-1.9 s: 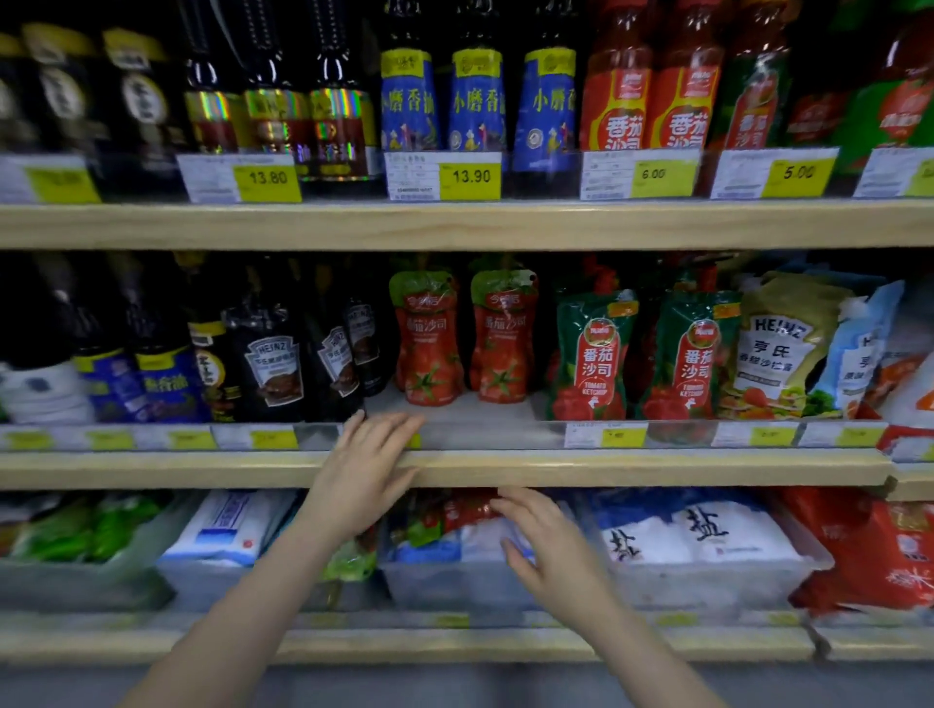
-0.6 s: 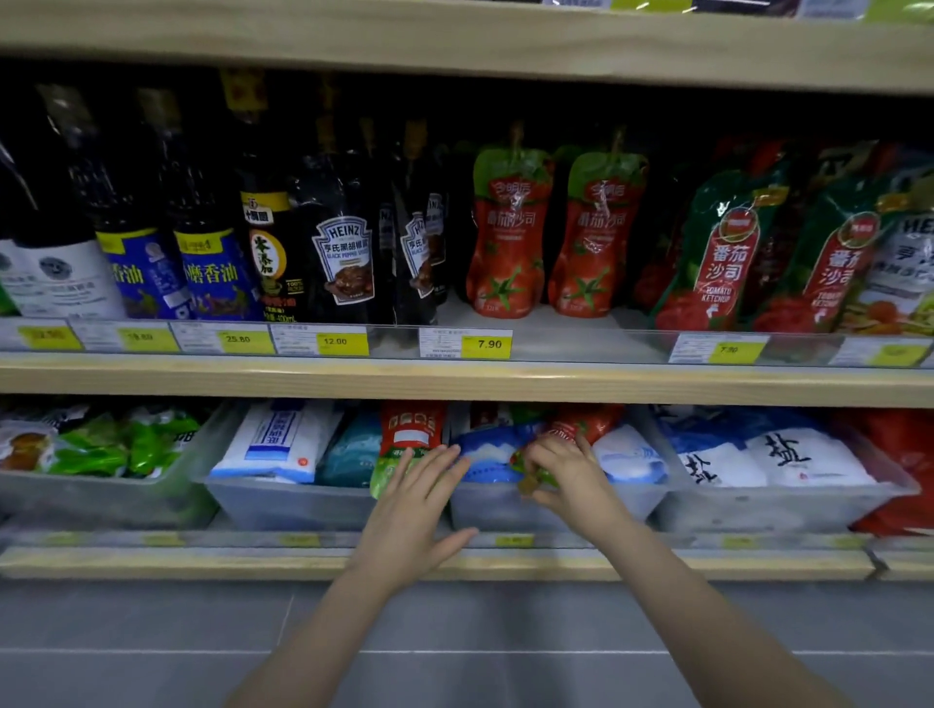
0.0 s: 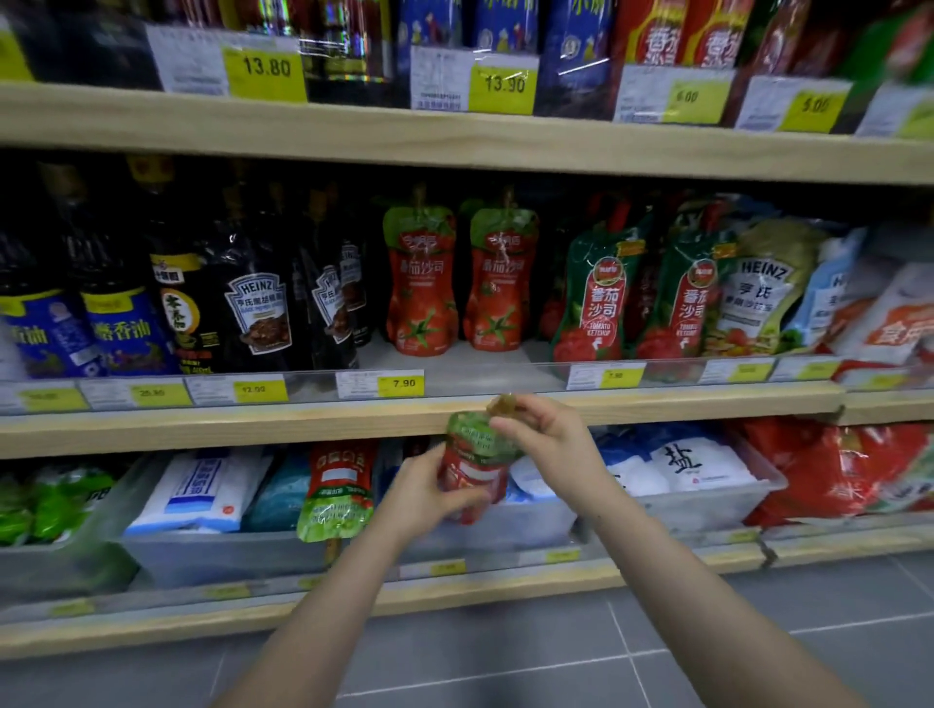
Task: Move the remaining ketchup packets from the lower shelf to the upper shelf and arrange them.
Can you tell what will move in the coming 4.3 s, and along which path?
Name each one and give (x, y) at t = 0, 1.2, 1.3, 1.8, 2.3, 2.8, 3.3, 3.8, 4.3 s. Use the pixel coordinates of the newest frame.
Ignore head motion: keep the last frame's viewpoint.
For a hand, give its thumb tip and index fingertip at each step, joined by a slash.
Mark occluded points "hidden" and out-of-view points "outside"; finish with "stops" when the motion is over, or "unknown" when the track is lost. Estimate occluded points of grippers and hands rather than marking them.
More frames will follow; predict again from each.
red ketchup pouch with light green top: (476, 461) (496, 491) (499, 498) (522, 454) (550, 305) (523, 302) stops
left hand: (486, 499)/(480, 464) (510, 572)/(507, 483) (506, 580)/(514, 501) (505, 511)/(509, 487) (412, 386)/(402, 349) (413, 397)/(400, 366) (394, 426)/(391, 379) (329, 571)/(357, 509) (344, 403)/(320, 409)
right hand: (491, 422)/(483, 410) (501, 460)/(505, 418) (502, 467)/(513, 421) (477, 468)/(536, 424) (504, 316)/(571, 285) (493, 306)/(548, 281) (458, 367)/(486, 321) (460, 400)/(468, 363) (457, 418)/(465, 368)

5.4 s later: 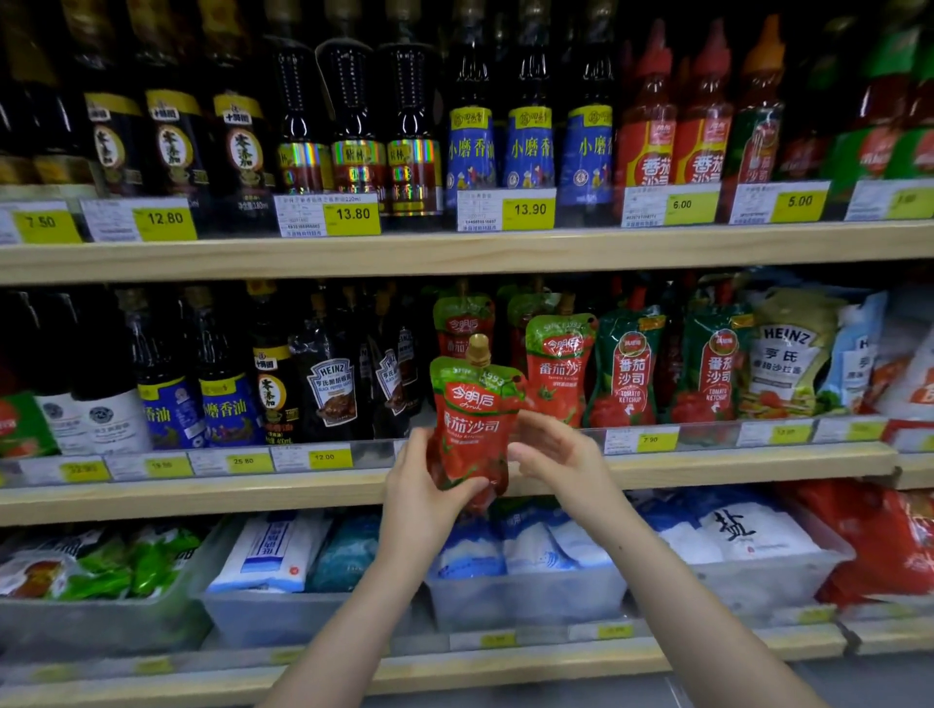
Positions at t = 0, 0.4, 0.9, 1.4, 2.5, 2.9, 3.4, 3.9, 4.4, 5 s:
red ketchup pouch with light green top: (473, 428) (462, 358) (468, 375) (467, 374) (479, 363) (478, 367) (476, 367) (479, 368) (464, 373) (471, 372)
left hand: (490, 479)/(452, 439) (480, 398)/(436, 372) (480, 410)/(445, 390) (479, 406)/(432, 378) (491, 432)/(457, 425) (486, 408)/(442, 394) (497, 393)/(459, 374) (510, 394)/(437, 360) (488, 417)/(441, 380) (486, 386)/(449, 389)
right hand: (511, 442)/(510, 411) (576, 436)/(571, 406) (585, 441)/(585, 413) (584, 433)/(584, 406) (624, 452)/(602, 424) (615, 453)/(597, 419) (569, 405)/(576, 385) (550, 394)/(587, 364) (538, 398)/(562, 384) (535, 402)/(549, 387)

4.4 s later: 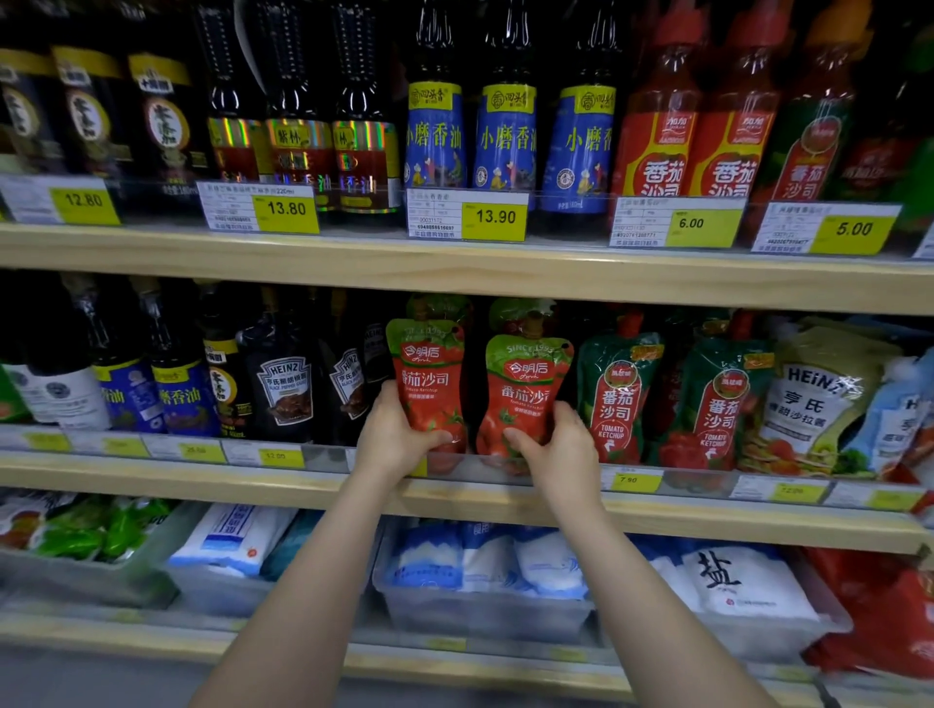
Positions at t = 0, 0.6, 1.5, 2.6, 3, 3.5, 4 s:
left hand: (452, 433)/(408, 386) (450, 402)/(415, 398) (547, 417)/(479, 397) (631, 425)/(568, 395) (631, 421)/(573, 396) (489, 427)/(415, 384) (459, 426)/(399, 386)
right hand: (506, 423)/(537, 408) (502, 427)/(524, 408) (587, 425)/(631, 421) (675, 434)/(731, 415) (678, 429)/(731, 411) (562, 454)/(598, 411) (516, 419)/(552, 407)

